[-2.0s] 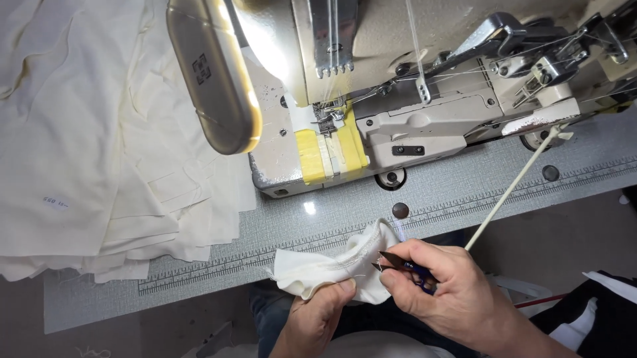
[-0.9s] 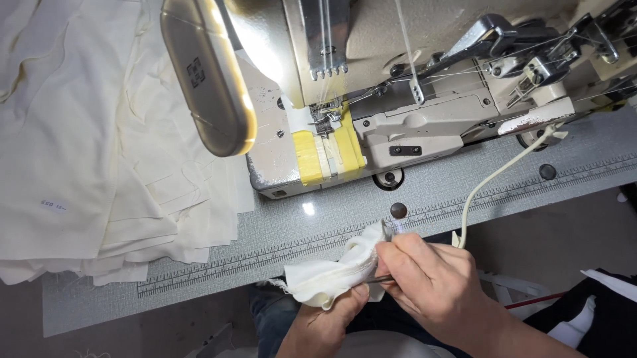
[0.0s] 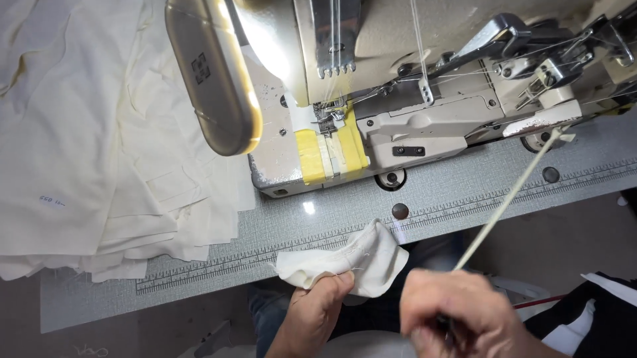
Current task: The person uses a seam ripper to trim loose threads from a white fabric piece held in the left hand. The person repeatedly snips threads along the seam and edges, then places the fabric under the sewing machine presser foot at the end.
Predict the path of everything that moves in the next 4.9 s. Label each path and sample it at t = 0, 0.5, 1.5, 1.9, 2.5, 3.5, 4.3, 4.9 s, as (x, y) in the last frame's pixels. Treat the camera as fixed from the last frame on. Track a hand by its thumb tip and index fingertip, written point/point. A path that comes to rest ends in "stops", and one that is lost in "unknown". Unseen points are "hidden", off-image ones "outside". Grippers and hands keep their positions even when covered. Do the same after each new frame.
small white fabric piece: (343, 262) (335, 270) (341, 266) (342, 267) (343, 256) (362, 239) (353, 261) (344, 259)
dark blue thread snips: (446, 326) (390, 284) (403, 272) (411, 262) (427, 278) (440, 197) (456, 255) (401, 278)
left hand: (352, 281)/(352, 294) (360, 283)/(363, 257) (361, 289)/(380, 259) (352, 288)/(354, 303) (294, 258)/(328, 246) (345, 263)/(354, 234) (344, 255)/(357, 259) (356, 267)/(354, 280)
right hand: (402, 308)/(404, 322) (382, 272)/(381, 275) (380, 277)/(380, 281) (390, 268)/(391, 267) (397, 277)/(385, 256) (399, 199)/(403, 169) (410, 263)/(405, 270) (374, 279)/(377, 278)

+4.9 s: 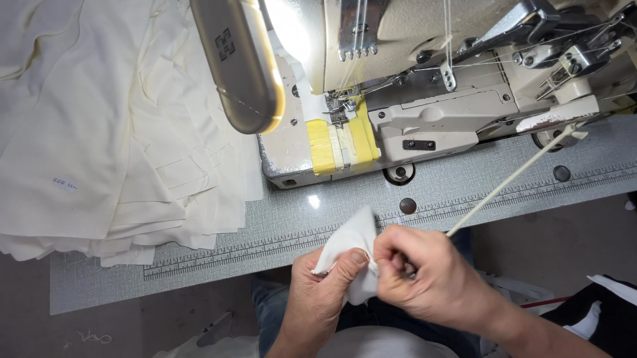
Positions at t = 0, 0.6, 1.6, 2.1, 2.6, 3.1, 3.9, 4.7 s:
small white fabric piece: (351, 249) (354, 242) (357, 234) (355, 233) (361, 238) (358, 236) (354, 234) (348, 238)
dark blue thread snips: (409, 268) (419, 264) (400, 259) (406, 262) (405, 263) (404, 264) (426, 256) (402, 272)
left hand: (364, 256)/(361, 269) (352, 249)/(360, 260) (347, 244)/(360, 249) (346, 248)/(359, 252) (349, 250)/(364, 254) (351, 252)/(361, 252) (346, 245)/(351, 225) (352, 249)/(356, 239)
right hand: (381, 268)/(385, 267) (381, 254)/(385, 262) (376, 261)/(376, 266) (379, 266)/(372, 251) (413, 240)/(400, 238) (380, 266)/(374, 262) (392, 255)/(395, 240) (375, 260)/(378, 241)

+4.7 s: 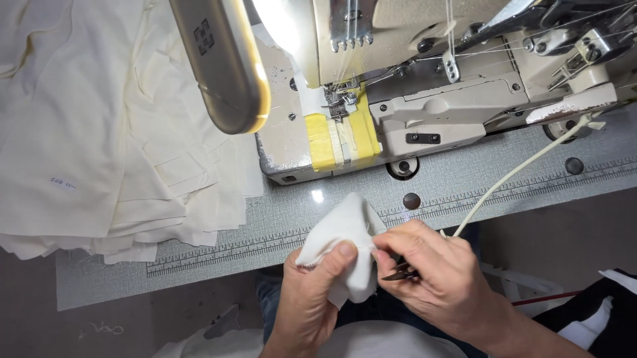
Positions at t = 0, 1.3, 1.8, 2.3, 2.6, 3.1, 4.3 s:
dark blue thread snips: (402, 272) (386, 275) (403, 258) (403, 256) (401, 258) (401, 260) (405, 267)
left hand: (351, 248)/(356, 237) (357, 254)/(365, 248) (342, 240)/(353, 224) (346, 241)/(357, 227) (362, 252)/(368, 239) (361, 254)/(366, 243) (372, 264)/(372, 263)
right hand: (374, 261)/(377, 240) (377, 242)/(382, 252) (381, 266)/(377, 250) (379, 262)/(372, 243) (376, 260)/(375, 253) (378, 263)/(375, 262) (385, 265)/(384, 270)

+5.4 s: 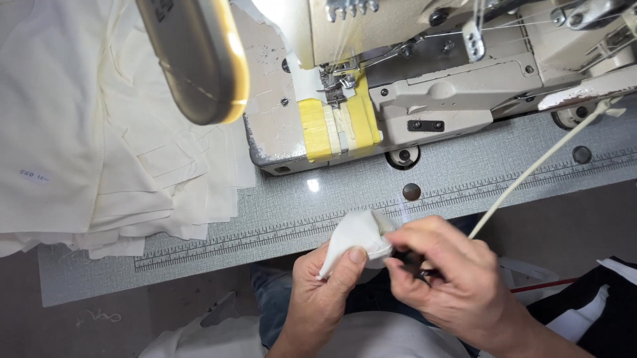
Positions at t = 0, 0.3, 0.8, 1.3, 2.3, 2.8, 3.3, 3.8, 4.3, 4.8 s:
small white fabric piece: (356, 239) (358, 244) (357, 244) (365, 249) (322, 255) (327, 262) (342, 259) (339, 261) (342, 265) (343, 267)
dark blue thread snips: (416, 266) (411, 271) (411, 266) (426, 265) (401, 283) (388, 293) (433, 264) (420, 243) (396, 255) (400, 260)
left hand: (360, 255)/(371, 261) (351, 251)/(373, 267) (335, 239)/(370, 245) (345, 244)/(375, 255) (327, 238)/(339, 236) (336, 247)/(345, 233) (348, 250)/(348, 234) (360, 251)/(367, 240) (357, 247)/(361, 236) (358, 252)/(366, 236)
right hand: (388, 262)/(389, 244) (391, 271)/(404, 278) (384, 274)/(388, 261) (399, 260)/(402, 268) (361, 329)/(334, 295) (375, 249)/(368, 233) (392, 249)/(392, 259) (402, 252)/(392, 237) (378, 260)/(382, 252) (378, 258)/(386, 255)

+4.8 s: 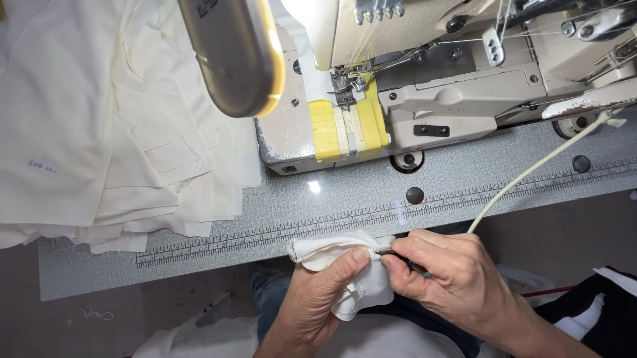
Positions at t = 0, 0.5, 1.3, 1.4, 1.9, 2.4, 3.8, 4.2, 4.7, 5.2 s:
small white fabric piece: (348, 266) (353, 266) (361, 266) (358, 264) (359, 262) (354, 266) (364, 263) (366, 261) (366, 267) (367, 267)
dark blue thread snips: (406, 261) (403, 271) (432, 267) (407, 271) (453, 256) (422, 263) (439, 288) (509, 323) (429, 268) (438, 264)
left hand: (364, 252)/(372, 237) (368, 258)/(367, 232) (362, 257)/(373, 243) (366, 258)/(376, 242) (354, 250)/(370, 240) (360, 259)/(368, 241) (373, 269)/(384, 259) (366, 257)/(382, 244) (354, 258)/(369, 242) (370, 270)/(382, 249)
right hand: (385, 259)/(392, 256) (391, 269)/(392, 237) (399, 259)/(404, 241) (394, 266)/(399, 237) (417, 260)/(416, 247) (399, 271)/(396, 248) (410, 274)/(414, 279) (453, 288)/(469, 317) (409, 275)/(412, 266) (416, 271)/(420, 255)

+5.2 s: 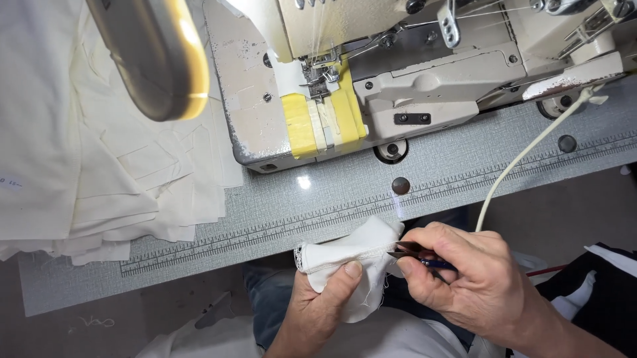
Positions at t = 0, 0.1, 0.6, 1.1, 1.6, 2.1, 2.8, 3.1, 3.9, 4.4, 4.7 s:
dark blue thread snips: (422, 257) (418, 256) (412, 259) (413, 264) (458, 238) (419, 272) (459, 272) (423, 254) (405, 259) (386, 280) (421, 257)
left hand: (356, 265)/(368, 243) (354, 266)/(365, 241) (380, 272)/(374, 246) (371, 269)/(369, 250) (380, 282)/(381, 258) (377, 280)/(377, 251) (371, 263)/(379, 233) (351, 255)/(363, 244) (356, 262)/(370, 248) (352, 250)/(362, 240) (327, 254)/(359, 249)
right hand: (400, 265)/(403, 248) (399, 263)/(400, 249) (395, 262)/(395, 256) (395, 272)/(393, 265) (422, 240)/(425, 235) (389, 265)/(395, 246) (417, 281)/(427, 293) (402, 264)/(399, 244) (388, 262)/(389, 254) (371, 321)/(384, 242) (398, 252)/(383, 235)

